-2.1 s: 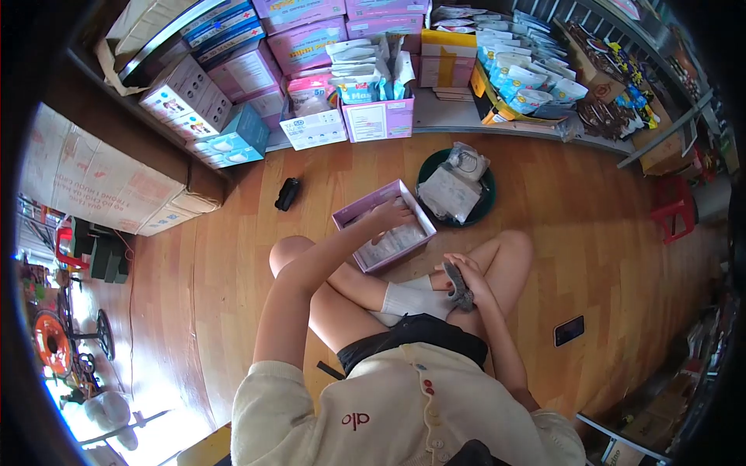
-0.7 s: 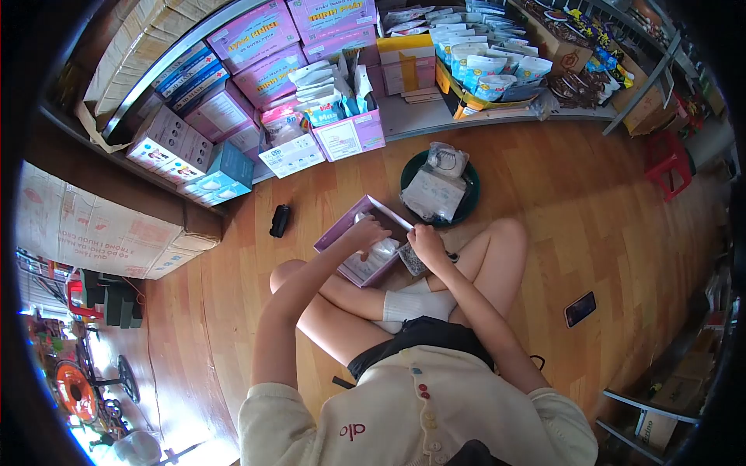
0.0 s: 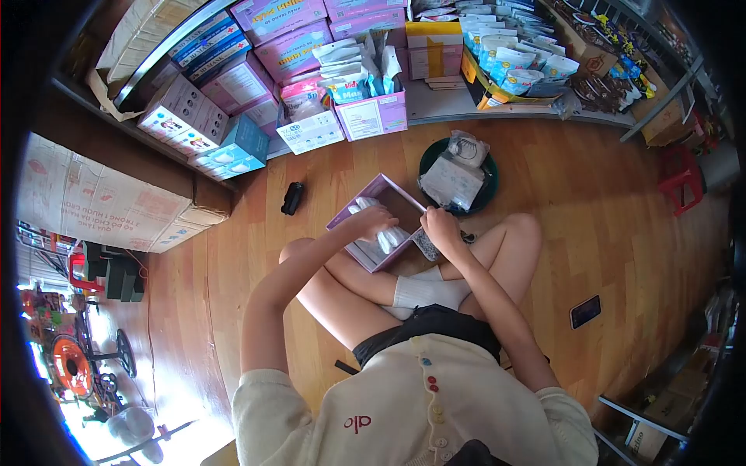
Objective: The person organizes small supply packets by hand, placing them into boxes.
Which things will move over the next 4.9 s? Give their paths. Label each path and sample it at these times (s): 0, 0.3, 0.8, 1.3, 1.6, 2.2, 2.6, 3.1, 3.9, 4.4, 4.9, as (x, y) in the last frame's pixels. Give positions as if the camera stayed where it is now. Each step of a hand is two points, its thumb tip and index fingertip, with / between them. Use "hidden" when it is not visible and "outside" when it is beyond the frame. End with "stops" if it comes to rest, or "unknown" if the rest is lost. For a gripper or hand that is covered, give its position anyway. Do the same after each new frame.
open purple cardboard box: (378, 221) (384, 218) (384, 218) (384, 218) (369, 224) (389, 228) (352, 195) (331, 195) (331, 195) (323, 193) (211, 266)
gray cleaning cloth: (427, 245) (434, 248) (492, 229) (468, 227) (426, 247) (438, 246) (400, 241) (450, 267) (473, 254) (481, 275) (485, 276)
clear packet of white masks: hidden (384, 231) (384, 231) (371, 222) (367, 233) (386, 209) (311, 245) (398, 231) (373, 254) (459, 240) (445, 247)
clear packet of white masks: (379, 225) (339, 183) (476, 176) (463, 171) (471, 171) stops
clear packet of white masks: (382, 230) (343, 192) (468, 181) (456, 179) stops
thin clear packet of white masks: hidden hidden hidden hidden hidden (392, 212) (310, 241) (421, 212) (495, 162) stops
left hand: (377, 235)/(391, 227) (361, 205)/(350, 186) (406, 199)/(406, 184) (381, 241)/(398, 233) (378, 245)/(387, 235) (398, 201)/(378, 193) (285, 238)/(289, 229) (376, 223)/(402, 215) (380, 241)/(377, 241) (333, 217)/(330, 206) (198, 296)/(204, 274)
right hand: (423, 215)/(430, 219) (423, 221)/(435, 210) (493, 192)/(492, 192) (463, 201)/(471, 194) (406, 214)/(418, 211) (430, 216)/(436, 214) (386, 209)/(390, 213) (431, 245)/(427, 243) (452, 222)/(461, 214) (473, 245)/(469, 242) (466, 248)/(466, 248)

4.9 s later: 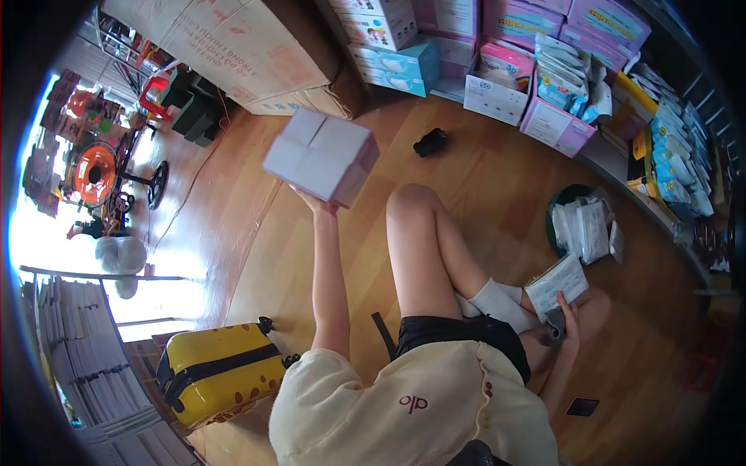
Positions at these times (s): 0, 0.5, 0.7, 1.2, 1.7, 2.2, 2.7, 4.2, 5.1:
open purple cardboard box: (321, 157) (323, 175) (308, 170) (299, 164) (345, 110) (543, 238) (584, 243) stops
gray cleaning cloth: (555, 327) (558, 330) (558, 329) (555, 330) (560, 328) (575, 348) (557, 306) (516, 286) (517, 276)
clear packet of white masks: (556, 285) (561, 288) (560, 288) (557, 289) (563, 289) (591, 305) (522, 265) (526, 241) (505, 230)
left hand: (288, 177)/(306, 159) (294, 188)/(311, 173) (289, 186)/(307, 173) (277, 180)/(294, 171) (288, 131)/(302, 126) (515, 277)/(527, 270) (524, 269)/(524, 261) (490, 231)/(537, 239) (473, 220)/(508, 218)
right hand: (560, 295)/(555, 293) (566, 297)/(562, 294) (565, 296)/(559, 293) (561, 297)/(558, 297) (568, 297)/(561, 295) (592, 319)/(585, 314) (559, 278)/(562, 268) (486, 312)/(485, 274) (499, 301)/(501, 258)

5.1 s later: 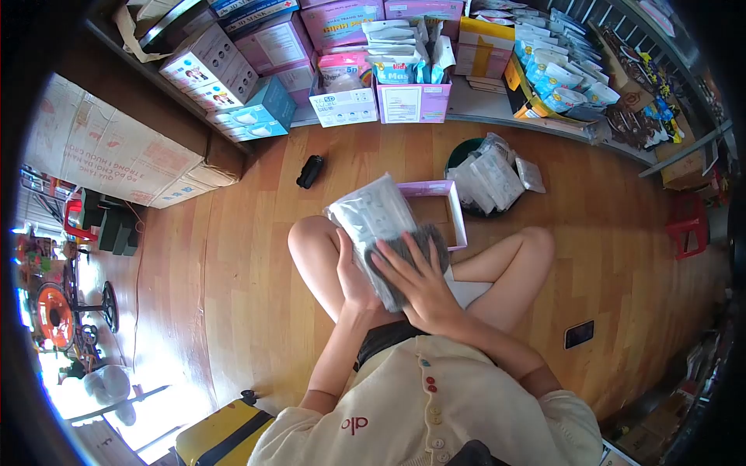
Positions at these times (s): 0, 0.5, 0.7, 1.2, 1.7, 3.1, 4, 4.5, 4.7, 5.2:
gray cleaning cloth: (406, 264) (401, 250) (448, 243) (470, 250) (415, 201) (425, 211) (417, 259) (486, 242) (527, 238) (522, 266)
clear packet of white masks: (375, 228) (376, 223) (423, 226) (394, 232) (408, 252) (418, 259) (394, 247) (445, 248) (434, 208) (427, 197)
left hand: (340, 234)/(374, 215) (347, 239)/(383, 214) (357, 235)/(394, 198) (373, 231)/(396, 222) (381, 242)/(412, 225) (385, 247)/(421, 236) (376, 239)/(402, 229) (440, 262)/(436, 223) (426, 219)/(413, 194) (413, 205)/(415, 189)
right hand: (403, 294)/(377, 257) (381, 293)/(380, 229) (420, 282)/(423, 235) (447, 256)/(455, 243) (401, 235)/(400, 188) (406, 246)/(403, 205) (414, 279)/(401, 240) (461, 259)/(478, 241) (497, 240)/(514, 245) (507, 258)/(515, 269)

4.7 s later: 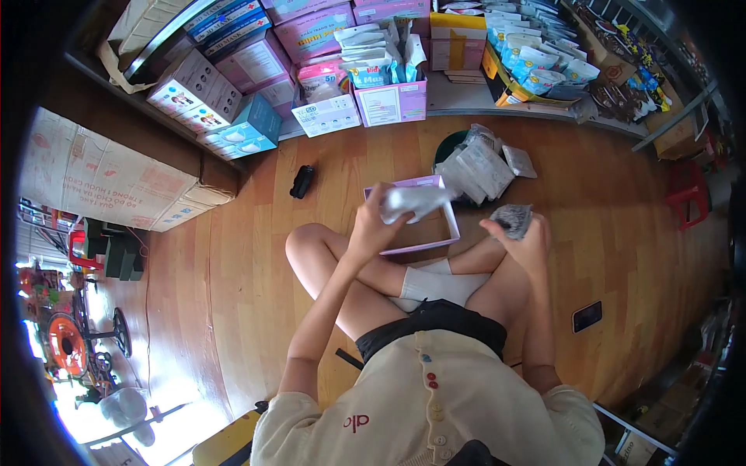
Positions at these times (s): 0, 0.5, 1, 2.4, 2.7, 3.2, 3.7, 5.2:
gray cleaning cloth: (512, 221) (513, 251) (501, 249) (499, 176) (493, 266) (480, 205) (412, 215) (398, 253)
clear packet of white masks: (415, 202) (413, 193) (397, 197) (392, 194) (392, 194) hidden hidden hidden
clear packet of white masks: (487, 167) (487, 167) (487, 167) (480, 161) (481, 206) (404, 231) (389, 243) (385, 220)
left hand: (411, 214)/(396, 191) (401, 202)/(402, 187) (383, 198)/(383, 181) (397, 214)/(391, 186) (440, 237)/(433, 205) (389, 226)/(402, 215) (364, 229)/(394, 208) (354, 226)/(374, 201)
right hand: (480, 226)/(500, 230) (496, 245)/(507, 255) (485, 244)/(496, 255) (487, 188)/(502, 154) (522, 222)/(463, 222) (463, 219)/(467, 196) (396, 253)/(386, 211) (382, 292)/(371, 254)

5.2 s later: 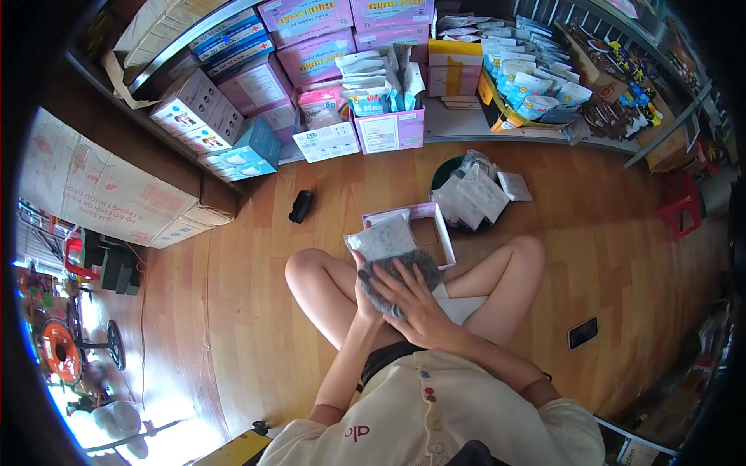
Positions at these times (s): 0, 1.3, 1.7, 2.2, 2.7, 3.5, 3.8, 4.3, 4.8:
gray cleaning cloth: (399, 281) (446, 244) (456, 261) (399, 232) (392, 255) (403, 255) (407, 255) (407, 247) (403, 277)
clear packet of white masks: (385, 248) (408, 226) (378, 249) (397, 280) (382, 234) (419, 292) (400, 259) (395, 267) (372, 256)
left hand: (356, 255)/(375, 230) (341, 249)/(357, 223) (363, 252)/(382, 238) (368, 267)/(393, 246) (360, 272)/(378, 244) (388, 267)/(419, 253) (374, 272)/(394, 254) (365, 266)/(389, 244) (339, 255)/(368, 240)
right hand: (383, 317)/(372, 282) (425, 278)/(431, 252) (443, 270)/(444, 259) (382, 270)/(376, 221) (376, 301)/(363, 257) unknown

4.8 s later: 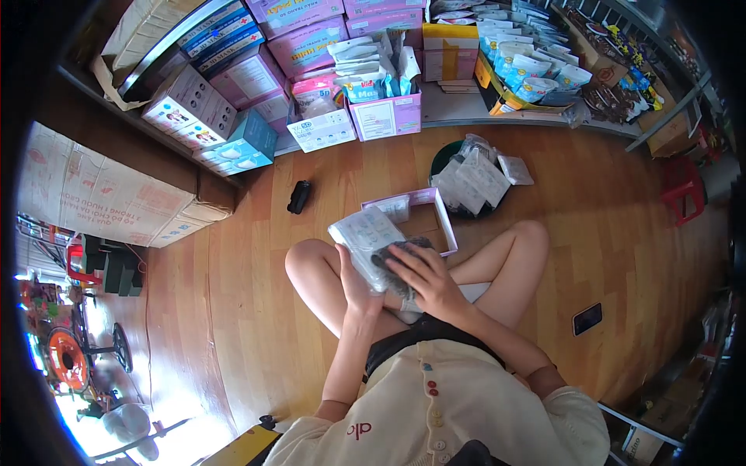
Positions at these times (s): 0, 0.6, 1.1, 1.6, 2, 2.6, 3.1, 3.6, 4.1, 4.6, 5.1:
gray cleaning cloth: (403, 266) (484, 272) (487, 281) (490, 272) (508, 199) (504, 211) (493, 230) (465, 265) (423, 276) (414, 276) (413, 259)
clear packet of white masks: (371, 245) (408, 241) (405, 213) (402, 215) (393, 217) stops
clear packet of white masks: (484, 178) (484, 178) (484, 178) (484, 178) (486, 179) (481, 177) (458, 191) (362, 246) (398, 243) (392, 237) (393, 243)
left hand: (337, 245)/(367, 229) (391, 256)/(382, 232) (391, 219)/(400, 206) (392, 224)/(395, 194) (391, 227)/(394, 193) (390, 243)/(385, 219) (413, 263)/(401, 240) (339, 257)/(369, 226) (361, 270)/(407, 241) (361, 257)/(398, 229) (364, 265)/(397, 241)
right hand: (409, 288)/(390, 261) (471, 272)/(476, 260) (479, 279)/(480, 270) (482, 269)/(484, 263) (501, 199)/(511, 195) (497, 197)/(508, 200) (490, 210)/(489, 211) (481, 247)/(457, 246) (405, 318)/(392, 278) (397, 312)/(385, 274) (393, 293)/(386, 252)

